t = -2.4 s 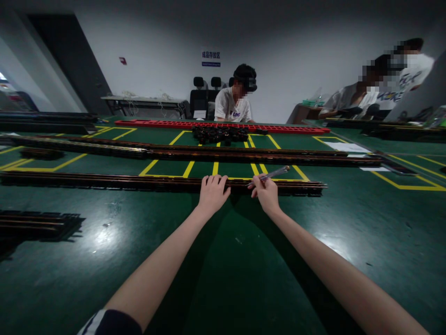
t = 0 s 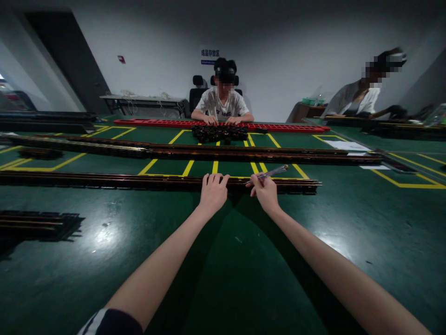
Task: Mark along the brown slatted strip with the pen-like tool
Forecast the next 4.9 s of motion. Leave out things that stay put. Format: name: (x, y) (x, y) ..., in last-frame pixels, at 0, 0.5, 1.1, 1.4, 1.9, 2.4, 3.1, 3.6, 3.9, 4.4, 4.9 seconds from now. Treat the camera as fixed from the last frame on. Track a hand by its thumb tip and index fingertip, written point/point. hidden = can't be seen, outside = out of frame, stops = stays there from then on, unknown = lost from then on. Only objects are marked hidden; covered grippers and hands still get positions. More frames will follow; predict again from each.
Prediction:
long brown slatted strip: (163, 183) (161, 183) (159, 183) (157, 183) (157, 183) (154, 183) stops

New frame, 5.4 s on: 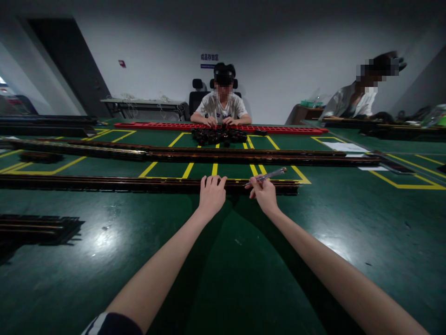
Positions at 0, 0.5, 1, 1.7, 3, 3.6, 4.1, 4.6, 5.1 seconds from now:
left hand: (222, 187)/(225, 178) (219, 186)/(224, 178) (219, 186)/(225, 178) (219, 187)/(225, 178) (221, 187)/(224, 178) (219, 186)/(224, 178) (211, 186)/(218, 178) (229, 187)/(227, 179) (226, 186)/(226, 179)

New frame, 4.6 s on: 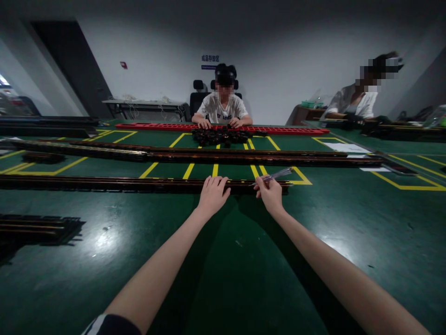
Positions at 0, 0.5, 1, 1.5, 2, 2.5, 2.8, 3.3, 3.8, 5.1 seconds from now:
left hand: (229, 187)/(228, 180) (226, 187)/(226, 180) (221, 186)/(225, 179) (222, 187)/(227, 179) (221, 187)/(227, 179) (221, 187)/(227, 179) (218, 188)/(225, 178) (217, 188)/(225, 179) (218, 188)/(226, 179) (232, 189)/(225, 180)

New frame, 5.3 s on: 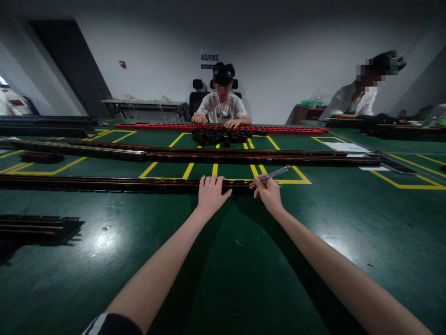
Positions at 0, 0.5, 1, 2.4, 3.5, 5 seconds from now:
left hand: (231, 188)/(224, 180) (228, 187)/(224, 179) (222, 187)/(225, 178) stops

